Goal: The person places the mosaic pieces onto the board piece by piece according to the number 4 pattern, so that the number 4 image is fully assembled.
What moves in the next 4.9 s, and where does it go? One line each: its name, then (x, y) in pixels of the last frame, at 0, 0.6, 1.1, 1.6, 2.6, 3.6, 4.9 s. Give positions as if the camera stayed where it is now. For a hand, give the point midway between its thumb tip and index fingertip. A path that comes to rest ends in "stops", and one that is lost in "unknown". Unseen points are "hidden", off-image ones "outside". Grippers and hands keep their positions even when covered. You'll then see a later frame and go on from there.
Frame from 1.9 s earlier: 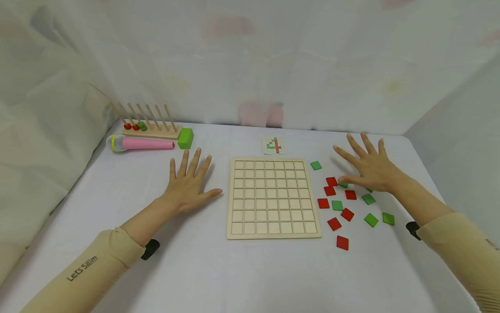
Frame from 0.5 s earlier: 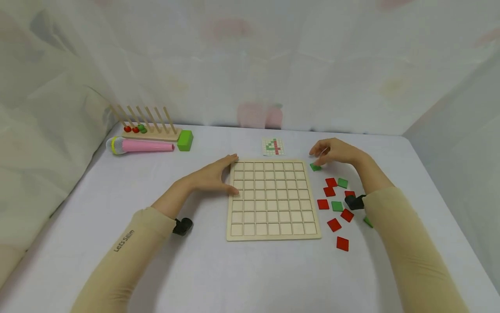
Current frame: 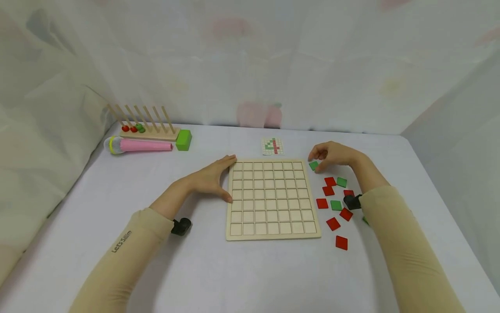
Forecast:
mint green square tile: (314, 165) (314, 165) (310, 160) (294, 157) (278, 163) stops
right hand: (307, 166) (309, 167) (305, 158) (289, 153) (271, 161) (271, 164) (300, 156)

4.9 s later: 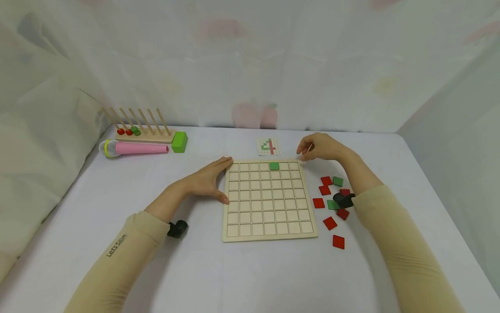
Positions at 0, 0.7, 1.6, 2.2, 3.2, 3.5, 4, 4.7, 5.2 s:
mint green square tile: (337, 181) (337, 181) (337, 181) (339, 181) (319, 167) (301, 166) (275, 167) (266, 172) (265, 174)
right hand: (296, 156) (327, 169) (334, 182) (335, 183) (314, 166) (296, 166) (271, 166) (259, 170) (259, 173)

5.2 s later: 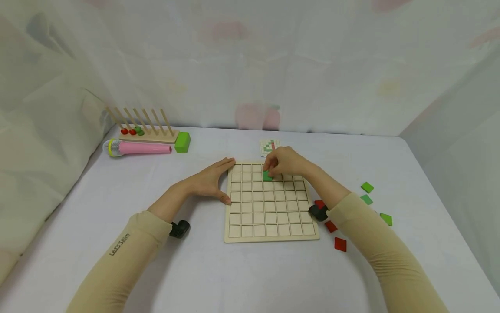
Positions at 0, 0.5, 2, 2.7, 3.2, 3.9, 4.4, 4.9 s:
right hand: (261, 174) (261, 174) (321, 155) (350, 172) (364, 184) (365, 189) (366, 187) (358, 181)

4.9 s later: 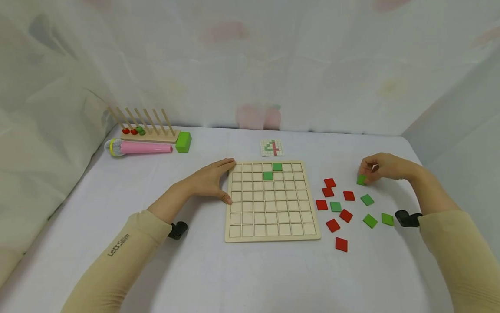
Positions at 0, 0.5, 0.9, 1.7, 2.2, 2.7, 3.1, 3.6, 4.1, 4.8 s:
lime green square tile: (362, 179) (319, 170) (290, 174) (261, 175) (258, 184) stops
right hand: (359, 181) (316, 171) (286, 173) (255, 176) (252, 181) (252, 183) (252, 183) (262, 175) (295, 170) (345, 188)

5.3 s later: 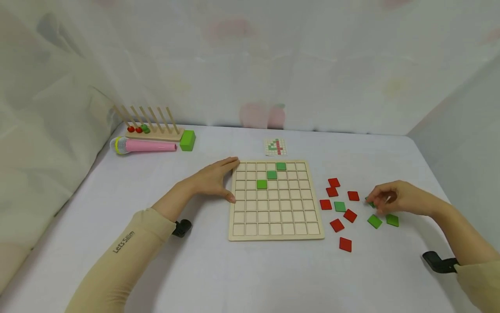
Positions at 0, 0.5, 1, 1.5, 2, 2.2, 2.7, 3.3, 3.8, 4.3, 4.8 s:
lime green square tile: (375, 221) (375, 221) (374, 221) (372, 214) (358, 201) (344, 197) (314, 192) (285, 186) (264, 189) (252, 193) (252, 195)
right hand: (369, 209) (373, 220) (371, 221) (371, 216) (356, 203) (341, 198) (308, 194) (279, 187) (258, 189) (246, 192) (245, 193)

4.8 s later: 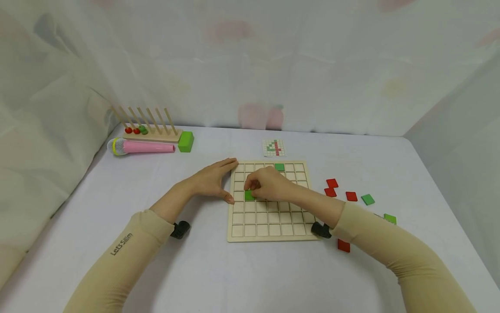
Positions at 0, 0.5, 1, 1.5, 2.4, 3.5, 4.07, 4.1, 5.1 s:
right hand: (243, 194) (243, 195) (244, 192) (265, 171) (330, 167) (366, 199) (366, 201) (366, 201) (365, 193)

